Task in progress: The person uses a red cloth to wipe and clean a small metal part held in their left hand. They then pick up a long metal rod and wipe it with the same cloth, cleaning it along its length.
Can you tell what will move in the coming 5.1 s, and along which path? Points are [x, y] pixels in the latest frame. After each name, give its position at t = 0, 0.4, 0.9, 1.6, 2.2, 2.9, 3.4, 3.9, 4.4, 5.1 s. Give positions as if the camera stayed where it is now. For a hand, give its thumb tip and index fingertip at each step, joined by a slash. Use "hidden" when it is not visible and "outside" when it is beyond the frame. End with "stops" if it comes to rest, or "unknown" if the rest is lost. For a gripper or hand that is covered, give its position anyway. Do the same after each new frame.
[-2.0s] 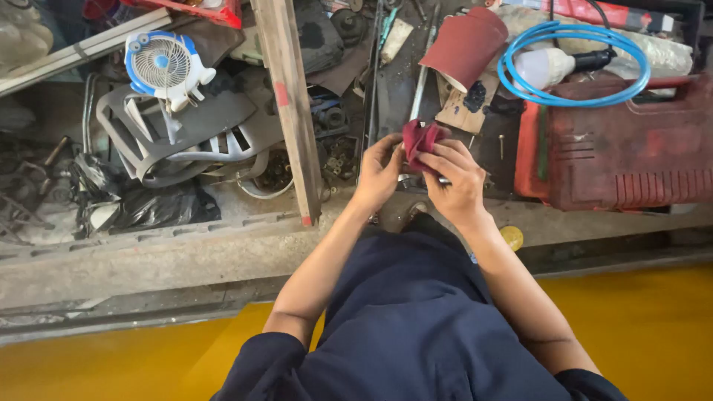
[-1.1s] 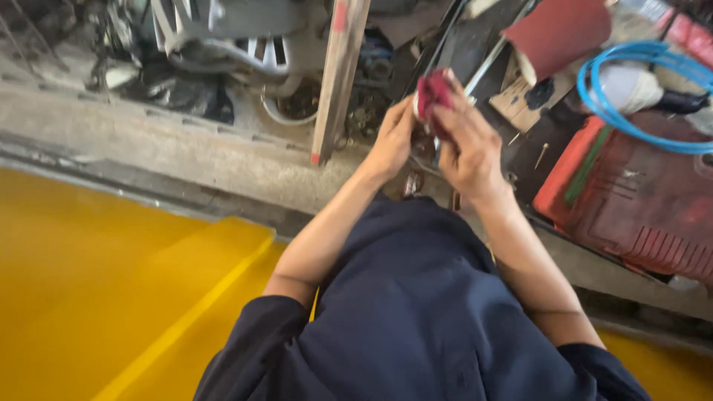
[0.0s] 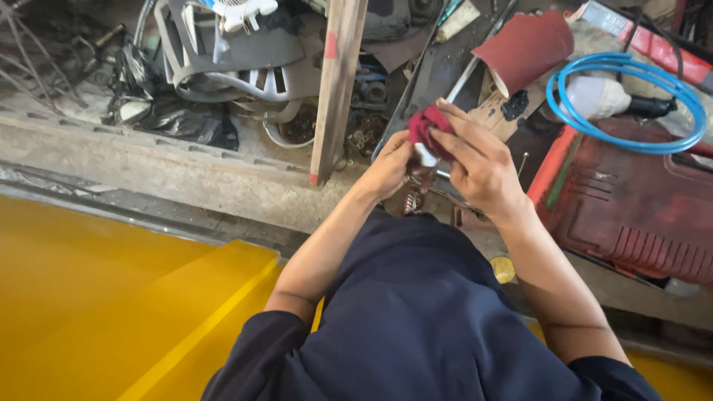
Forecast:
red cloth: [430, 129] [417, 129] [412, 131] [411, 145] [413, 117] [411, 138] [414, 122] [421, 105] [410, 102] [431, 107]
small flanged metal part: [424, 155] hidden hidden [392, 131] [382, 122] [390, 113] [394, 119] [388, 97] [393, 107] [388, 99]
left hand: [414, 133]/[432, 134] [406, 133]/[424, 123] [402, 132]/[416, 121] [380, 125]/[379, 122] [384, 137]/[375, 121] [381, 122]/[377, 102] [384, 134]/[382, 116] [386, 102]/[376, 79] [375, 94]/[397, 96] [389, 111]/[389, 77]
right hand: [459, 153]/[434, 132] [446, 174]/[414, 150] [435, 159]/[398, 140] [407, 130]/[393, 121] [396, 133]/[393, 112] [408, 103]/[390, 102] [405, 106]/[390, 98] [410, 94]/[406, 84] [400, 112]/[393, 88] [409, 110]/[409, 86]

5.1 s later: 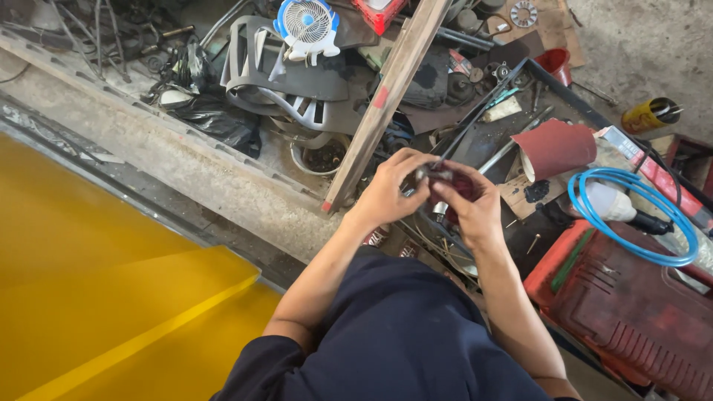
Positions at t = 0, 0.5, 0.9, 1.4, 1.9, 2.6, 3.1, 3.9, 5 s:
red cloth: [459, 189] [436, 187] [460, 192] [444, 178] [449, 180] [439, 172] [444, 186] [457, 178] [487, 186]
small flanged metal part: [429, 174] [412, 167] [430, 166] [423, 171] [422, 161] [412, 150] [418, 162] [429, 172] [429, 170]
left hand: [426, 184]/[436, 157] [413, 168]/[415, 159] [430, 169]/[438, 159] [422, 165]/[430, 160] [416, 164]/[416, 152] [405, 161]/[399, 146] [411, 171]/[417, 146] [426, 173]/[435, 171] [421, 168]/[423, 180]
right hand: [440, 186]/[444, 166] [422, 197]/[422, 175] [444, 184]/[448, 175] [446, 179]/[447, 155] [441, 176]/[445, 158] [441, 176]/[442, 159] [431, 175]/[430, 162] [455, 173]/[457, 158] [490, 172]/[485, 165]

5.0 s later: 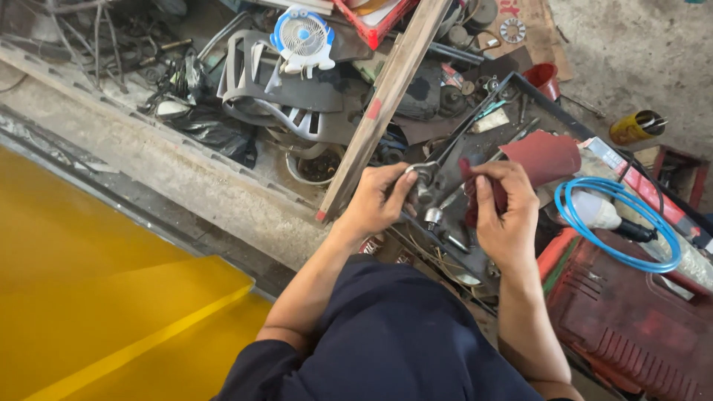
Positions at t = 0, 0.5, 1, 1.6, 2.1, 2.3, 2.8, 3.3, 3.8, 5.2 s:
red cloth: [479, 192] [449, 193] [449, 193] [449, 199] [457, 188] [457, 187] [465, 193] [445, 201] [470, 189] [461, 200]
small flanged metal part: [422, 176] [424, 182] [425, 182] [426, 176] [426, 181] [425, 182] [425, 154] [426, 164] [435, 171] [431, 180]
left hand: [415, 174]/[417, 186] [419, 181]/[417, 182] [422, 183]/[418, 184] [416, 172]/[423, 163] [425, 178]/[430, 169] [421, 182]/[420, 176] [413, 162]/[424, 158] [419, 173]/[426, 154] [429, 175]/[432, 164] [428, 187]/[423, 181]
right hand: [481, 178]/[476, 171] [443, 186]/[439, 176] [438, 192]/[437, 174] [442, 188]/[442, 181] [442, 181]/[439, 172] [444, 189]/[434, 174] [453, 176]/[454, 170] [427, 189]/[430, 185] [456, 175]/[457, 168] [446, 180]/[448, 176]

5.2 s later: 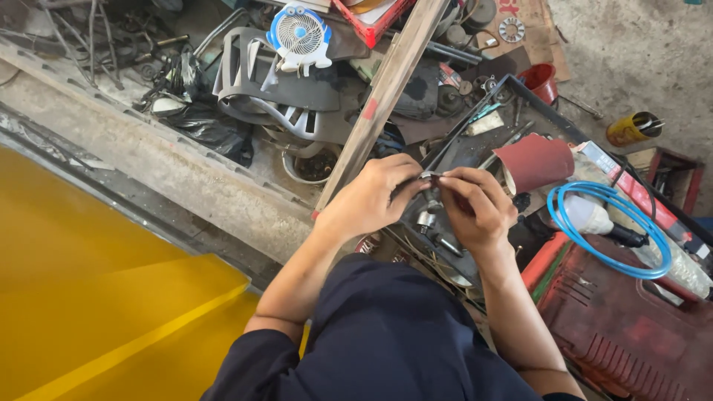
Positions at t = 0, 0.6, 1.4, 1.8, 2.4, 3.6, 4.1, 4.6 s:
red cloth: [459, 200] [442, 201] [466, 196] [463, 200] [451, 200] [440, 198] [438, 172] [443, 175]
small flanged metal part: [429, 180] [412, 197] [419, 171] [422, 160] [421, 172] [429, 189] [411, 171] [418, 173]
left hand: [425, 188]/[421, 181] [414, 201]/[415, 195] [406, 169]/[417, 161] [414, 167]/[417, 153] [424, 186]/[418, 148] [433, 213]/[439, 171] [422, 180]/[421, 164] [429, 178]/[430, 174]
right hand: [444, 181]/[446, 176] [424, 200]/[424, 189] [449, 187]/[462, 179] [442, 184]/[449, 175] [439, 183]/[440, 167] [446, 179]/[441, 200] [455, 182]/[445, 159] [455, 186]/[452, 170]

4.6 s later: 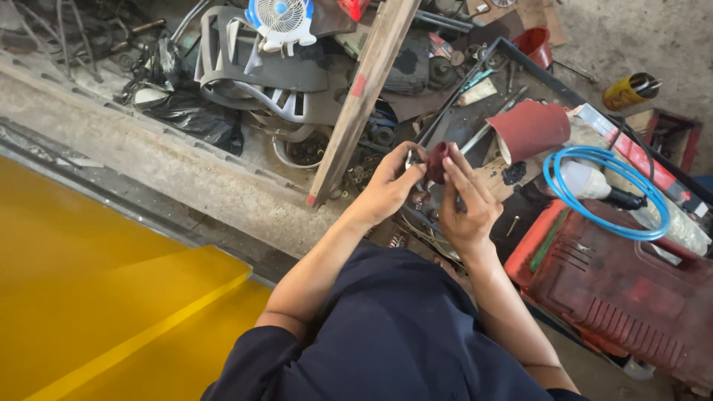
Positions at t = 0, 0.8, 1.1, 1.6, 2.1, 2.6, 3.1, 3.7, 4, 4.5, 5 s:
red cloth: [439, 163] [458, 165] [451, 171] [475, 182] [473, 201] [486, 174] [447, 170] [451, 187] [445, 191] [463, 186] [434, 191]
small flanged metal part: [413, 160] [415, 162] [420, 162] [440, 174] [443, 167] hidden hidden hidden hidden hidden hidden
dark metal rod: hidden hidden hidden hidden hidden [443, 179] [419, 187] [421, 196] [424, 200] [420, 187] [404, 197]
left hand: [424, 166]/[425, 162] [425, 170]/[420, 154] [433, 172]/[427, 156] [447, 190]/[439, 166] [451, 179]/[438, 164] [457, 208]/[449, 177] [427, 197]/[435, 188] [427, 201]/[424, 202] [417, 199]/[420, 219] [423, 196]/[420, 185] [422, 202]/[411, 203]
right hand: [451, 173]/[448, 157] [476, 161]/[455, 155] [442, 169]/[448, 160] [466, 175]/[476, 177] [465, 212]/[477, 192] [461, 168]/[479, 160] [434, 180]/[446, 160] [445, 183]/[458, 166] [442, 183]/[445, 168] [443, 177]/[453, 173] [437, 194]/[425, 183]

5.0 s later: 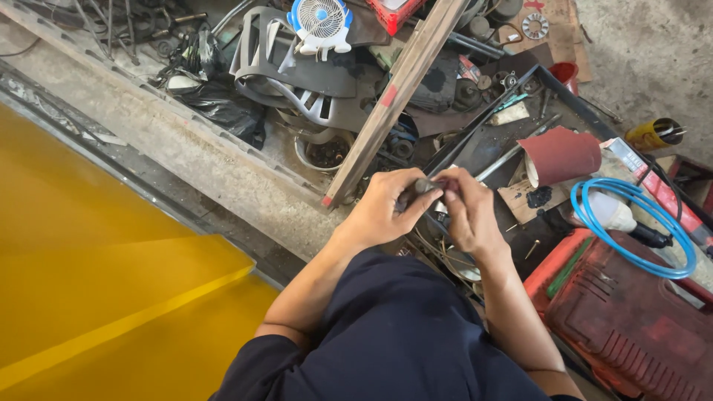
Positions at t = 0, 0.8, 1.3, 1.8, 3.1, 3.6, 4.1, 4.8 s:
red cloth: [448, 187] [426, 199] [423, 197] [429, 201] [447, 212] [454, 189] [448, 192] [454, 186]
dark metal rod: [419, 188] [430, 178] [433, 197] [437, 205] [446, 202] [447, 185] [424, 188] [432, 187]
left hand: [436, 194]/[425, 195] [431, 214]/[426, 149] [435, 226]/[436, 171] [440, 236]/[443, 176] [446, 233]/[452, 180] [446, 210]/[451, 171] [435, 192]/[435, 170] [436, 198]/[428, 170]
right hand: [451, 190]/[440, 179] [438, 188]/[433, 193] [463, 175]/[422, 181] [461, 205]/[422, 185] [470, 183]/[431, 202] [482, 178]/[455, 172] [475, 179]/[443, 162] [483, 175]/[450, 163]

